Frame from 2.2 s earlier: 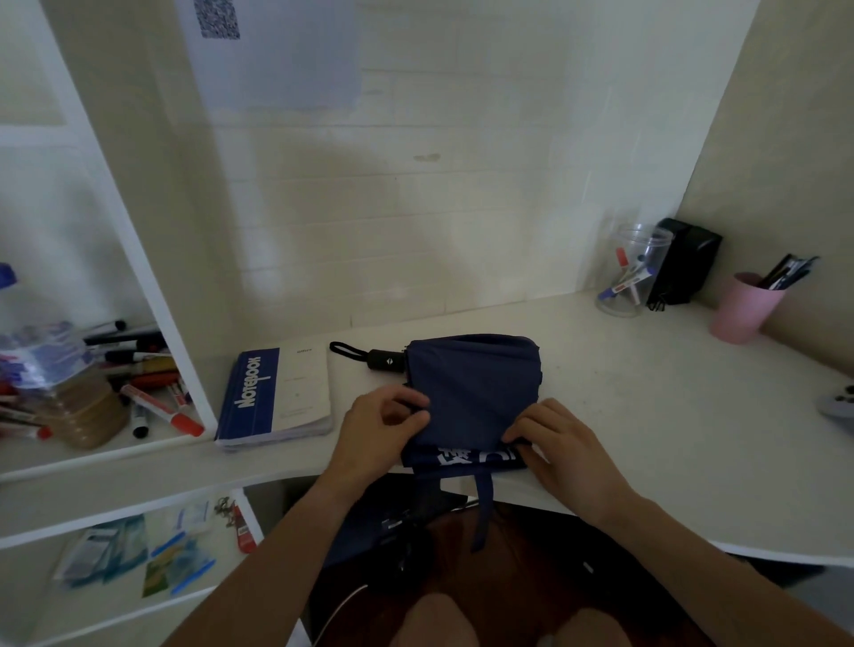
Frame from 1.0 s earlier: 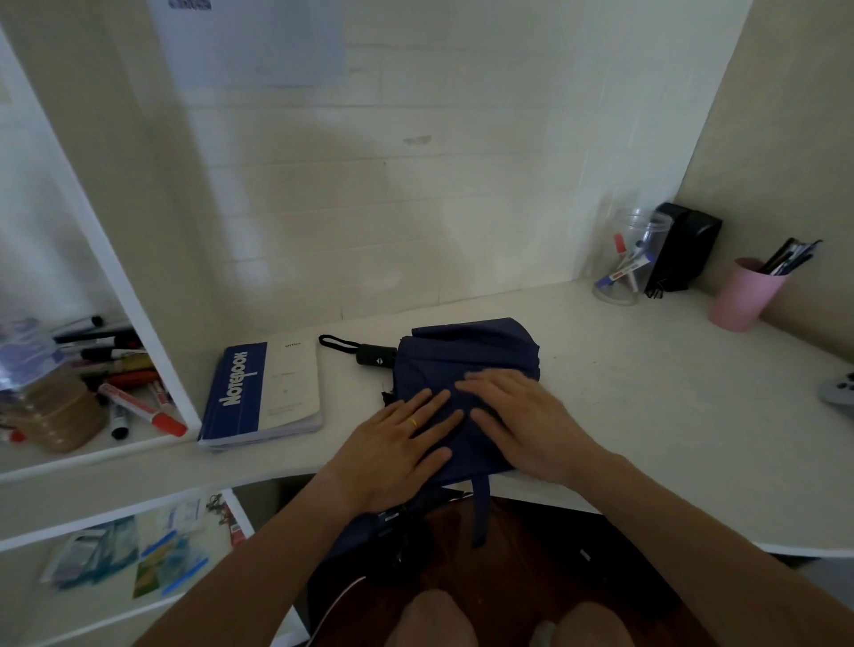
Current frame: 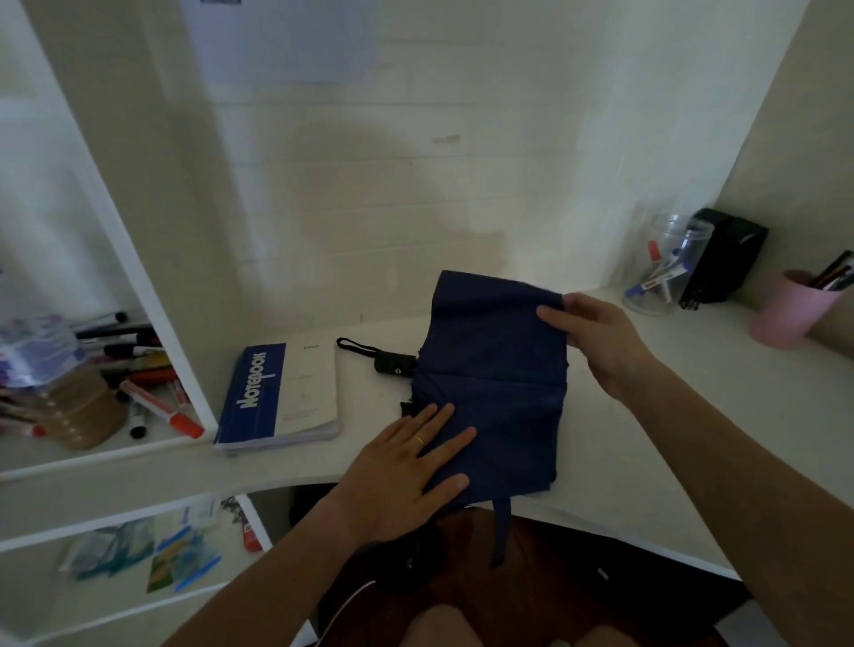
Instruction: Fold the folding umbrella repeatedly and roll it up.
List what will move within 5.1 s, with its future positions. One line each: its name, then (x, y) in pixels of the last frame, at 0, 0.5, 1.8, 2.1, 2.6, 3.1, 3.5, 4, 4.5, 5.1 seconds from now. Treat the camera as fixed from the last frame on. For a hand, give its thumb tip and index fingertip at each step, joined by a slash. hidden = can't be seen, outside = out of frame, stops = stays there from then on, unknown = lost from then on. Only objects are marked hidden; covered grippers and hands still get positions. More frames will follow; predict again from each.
navy blue folding umbrella: (487, 387) (488, 409) (488, 417) (487, 418) (486, 423) (484, 402) (485, 405) (481, 425) (483, 428) (483, 432)
left hand: (464, 475)/(471, 422) (462, 477)/(460, 427) (448, 427)/(444, 418) (475, 462)/(492, 421) (464, 483)/(474, 427) (467, 479)/(477, 422) (466, 476)/(477, 423) (474, 477)/(421, 400) (435, 425)/(442, 417) (431, 418)/(421, 441)
right hand: (540, 314)/(542, 314) (548, 466)/(556, 462) (540, 492)/(534, 496) (521, 445)/(512, 442) (529, 439)/(523, 417) (536, 315)/(536, 314) (525, 359)/(550, 330) (536, 456)/(531, 402) (537, 469)/(534, 415) (554, 456)/(548, 460)

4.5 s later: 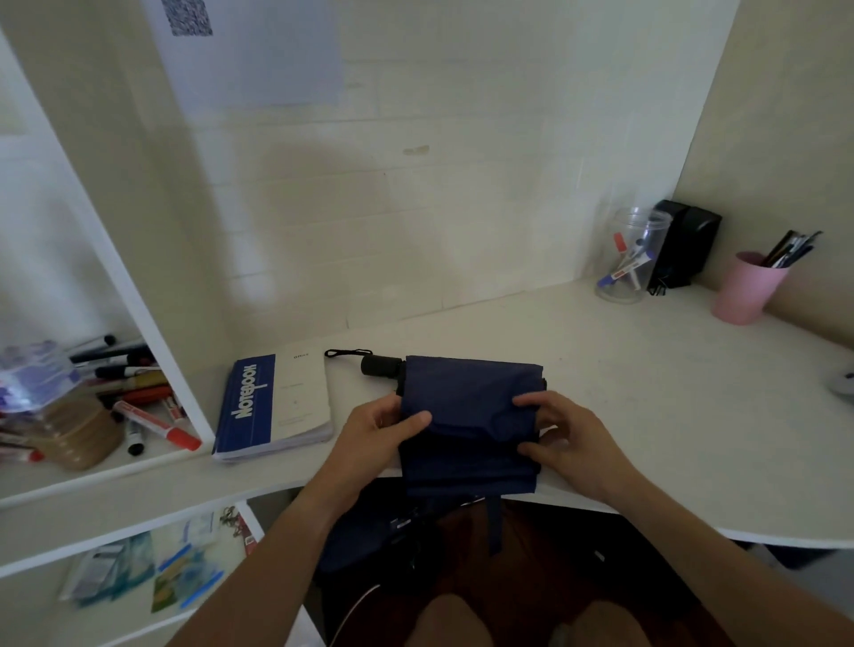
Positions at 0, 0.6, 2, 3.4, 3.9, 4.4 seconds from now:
navy blue folding umbrella: (470, 416) (470, 419) (467, 436) (482, 415) (516, 385) (522, 392)
left hand: (424, 417)/(431, 409) (420, 410)/(412, 434) (413, 463)/(425, 408) (468, 443)/(479, 405) (531, 435)/(549, 403) (529, 438)/(551, 407)
right hand: (522, 450)/(516, 400) (537, 436)/(532, 440) (512, 473)/(547, 433) (502, 404)/(490, 375) (541, 375)/(527, 357) (545, 378)/(530, 357)

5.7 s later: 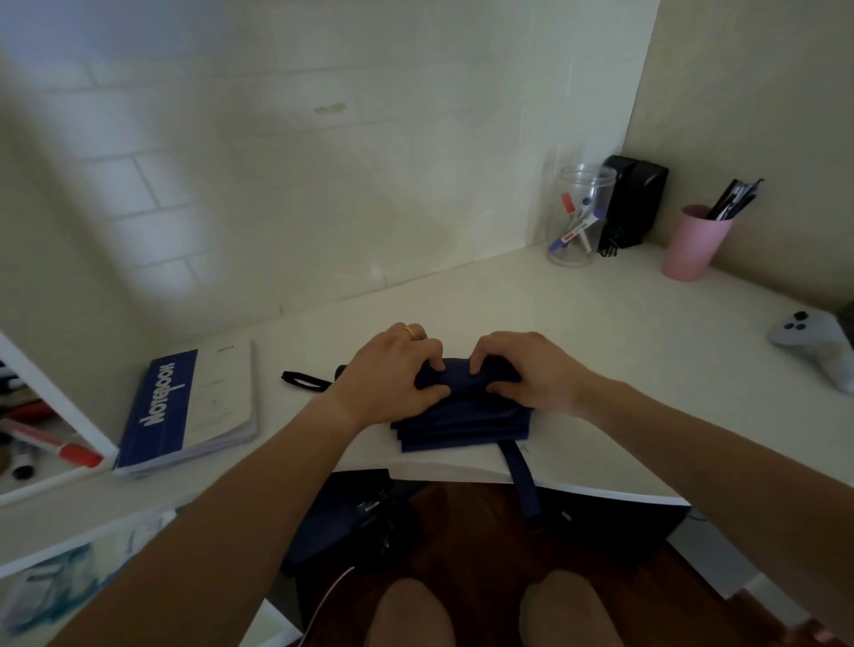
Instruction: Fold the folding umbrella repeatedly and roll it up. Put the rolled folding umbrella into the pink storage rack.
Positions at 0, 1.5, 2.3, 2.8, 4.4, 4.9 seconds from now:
navy blue folding umbrella: (460, 399) (472, 401) (489, 411) (490, 422) (468, 314) (527, 322)
left hand: (442, 386)/(440, 362) (466, 407)/(467, 375) (490, 426)/(486, 383) (488, 440)/(488, 410) (580, 256)/(533, 288) (627, 256)/(591, 300)
right hand: (490, 389)/(475, 370) (521, 438)/(527, 405) (531, 497)/(516, 485) (536, 408)/(530, 400) (542, 435)/(562, 389) (509, 468)/(625, 320)

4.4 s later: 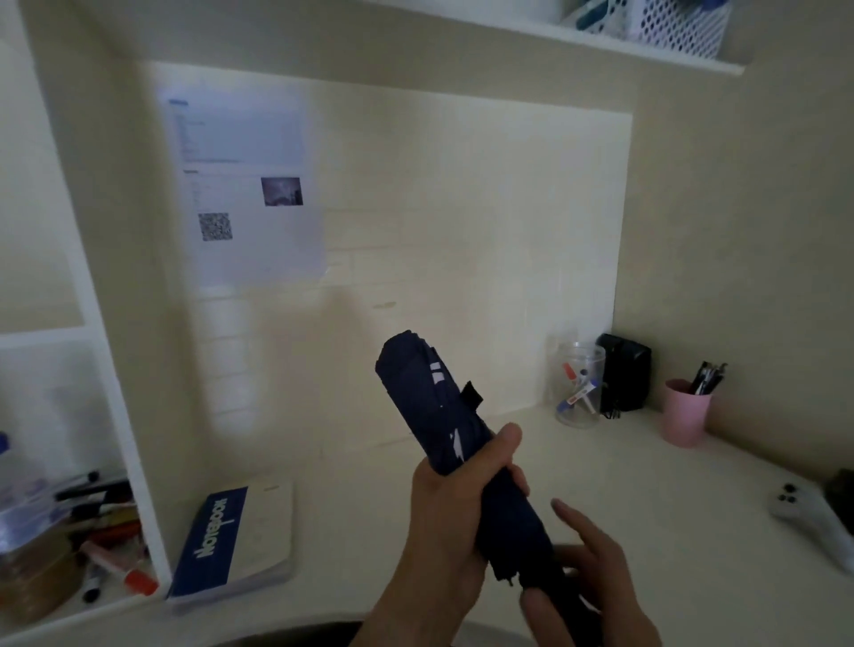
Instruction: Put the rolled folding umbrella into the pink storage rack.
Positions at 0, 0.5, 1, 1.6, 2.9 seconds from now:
navy blue folding umbrella: (474, 474) (506, 482) (490, 519) (686, 623) outside
left hand: (538, 442)/(513, 459) (559, 446)/(547, 469) (496, 389)/(467, 409) outside/(727, 630) outside
right hand: (530, 574)/(539, 533) (496, 583)/(555, 485) outside/(481, 618) outside outside

